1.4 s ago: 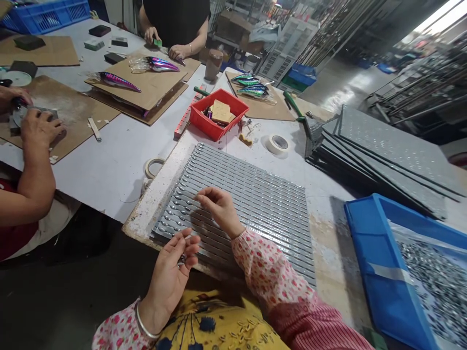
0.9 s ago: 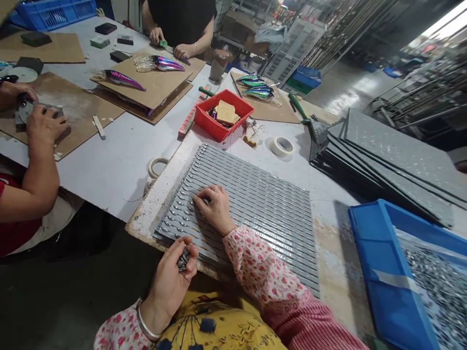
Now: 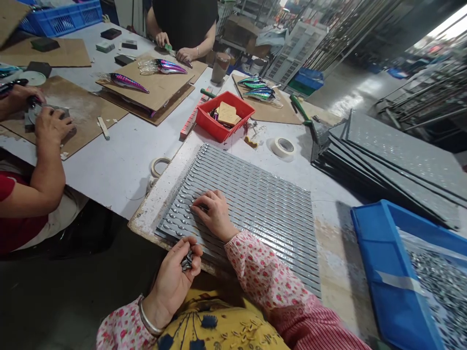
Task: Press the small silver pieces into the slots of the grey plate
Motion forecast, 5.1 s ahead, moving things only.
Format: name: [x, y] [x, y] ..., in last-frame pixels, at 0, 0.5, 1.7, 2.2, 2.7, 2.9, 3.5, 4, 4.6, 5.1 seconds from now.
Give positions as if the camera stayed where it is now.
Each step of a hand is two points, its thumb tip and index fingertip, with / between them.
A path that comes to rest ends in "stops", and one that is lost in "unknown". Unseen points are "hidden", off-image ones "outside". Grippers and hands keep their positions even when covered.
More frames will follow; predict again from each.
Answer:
handful of small silver pieces: [187, 260] [185, 257] [183, 258] [187, 277] stops
left hand: [192, 244]/[194, 242] [189, 240]/[194, 232] [175, 236]/[187, 227] [190, 258]/[195, 253] [192, 261]/[195, 255] [193, 260]/[192, 255] [191, 258]/[188, 254] [189, 255]/[193, 252] [192, 258]/[193, 257] [191, 254]/[191, 251]
right hand: [191, 207]/[193, 207] [193, 204]/[196, 206] [189, 245]/[189, 243] [202, 243]/[202, 243] [191, 238]/[197, 243] [190, 239]/[200, 245] [194, 256]/[196, 256] [195, 233]/[198, 237] [194, 233]/[201, 237] [195, 245]/[197, 244]

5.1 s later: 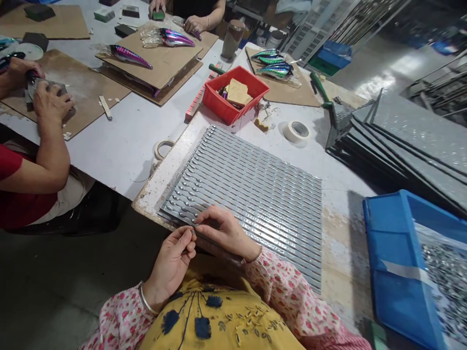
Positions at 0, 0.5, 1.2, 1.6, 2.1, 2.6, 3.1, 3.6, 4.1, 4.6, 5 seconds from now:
right hand: [196, 225]/[198, 224] [204, 209]/[203, 211] [200, 208]/[201, 211] [196, 233]/[197, 232] [203, 205]/[202, 207] [202, 205]/[204, 208] [207, 207]/[206, 209] [203, 199]/[204, 202] [197, 227]/[196, 224] [209, 194]/[205, 193] [206, 194]/[207, 197]

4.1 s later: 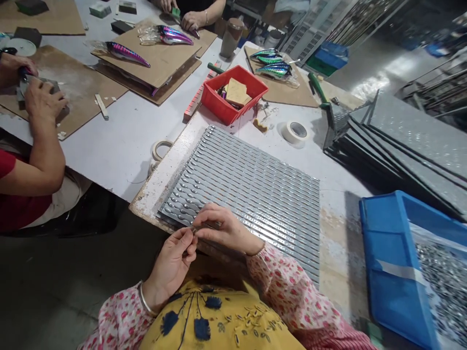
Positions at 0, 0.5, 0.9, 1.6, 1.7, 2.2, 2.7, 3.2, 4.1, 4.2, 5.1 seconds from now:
handful of small silver pieces: [183, 256] [184, 258] [185, 254] [182, 250] [181, 249] [181, 250] [183, 250] [182, 246] [185, 253] [185, 250] [185, 245]
left hand: [193, 234]/[193, 234] [193, 236]/[197, 235] [190, 235]/[195, 234] [188, 230]/[189, 224] [187, 233]/[190, 223] [186, 235]/[190, 229] [183, 231]/[191, 227] [167, 222]/[187, 209] [194, 236]/[196, 231] [193, 236]/[197, 228] [179, 222]/[196, 211]
right hand: [196, 231]/[195, 227] [208, 196]/[204, 195] [206, 196]/[206, 199] [201, 218]/[200, 220] [206, 202]/[207, 205] [207, 192]/[209, 196] [207, 190]/[213, 195] [186, 245]/[183, 238] [210, 187]/[213, 192] [210, 187]/[214, 192] [191, 234]/[191, 233]

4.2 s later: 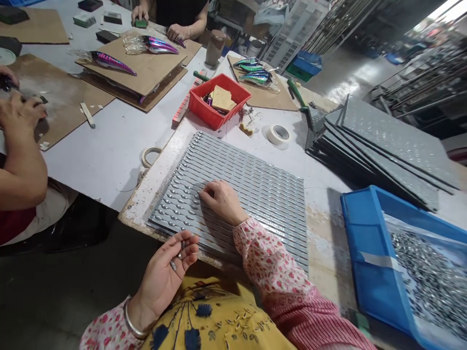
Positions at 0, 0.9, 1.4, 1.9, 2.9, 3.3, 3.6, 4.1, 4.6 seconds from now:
handful of small silver pieces: [177, 259] [177, 253] [177, 253] [177, 259] [174, 258] [175, 259] [170, 256] [172, 257] [170, 252]
left hand: [185, 243]/[188, 235] [170, 230]/[187, 218] [175, 232]/[188, 220] [183, 239]/[189, 231] [165, 228]/[187, 217] [170, 230]/[185, 224] [175, 236]/[179, 229] [176, 238]/[180, 231] [153, 226]/[172, 211]
right hand: [201, 192]/[205, 197] [183, 242]/[183, 240] [192, 231]/[190, 227] [200, 195]/[203, 200] [177, 245]/[177, 240] [181, 233]/[174, 233] [195, 182]/[195, 183] [189, 181]/[192, 184] [179, 220]/[181, 216]

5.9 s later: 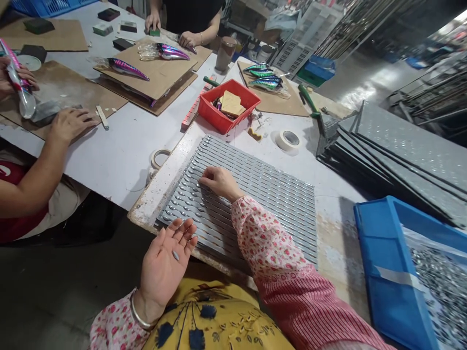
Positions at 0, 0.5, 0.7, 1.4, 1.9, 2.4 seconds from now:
left hand: [166, 228]/[179, 220] [165, 225]/[178, 218] [159, 220]/[176, 211] [163, 221]/[173, 213] [165, 222]/[172, 216] [168, 224]/[173, 217]
right hand: [200, 180]/[202, 181] [199, 179]/[204, 181] [196, 184]/[200, 187] [214, 182]/[213, 184] [211, 186]/[209, 186] [211, 184]/[212, 186]

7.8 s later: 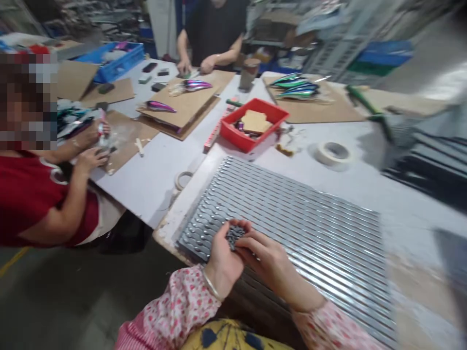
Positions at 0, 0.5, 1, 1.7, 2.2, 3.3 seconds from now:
handful of small silver pieces: [235, 235] [228, 237] [227, 240] [225, 241] [221, 235] [224, 238]
left hand: [232, 222]/[236, 224] [231, 221]/[234, 221] [232, 227]/[234, 225] [232, 227]/[232, 224] [232, 227]/[230, 225] [237, 231]/[236, 231]
right hand: [241, 247]/[238, 249] [252, 204]/[253, 208] [252, 203]/[252, 205] [233, 198]/[235, 199] [224, 195]/[228, 197] [231, 191]/[229, 191]

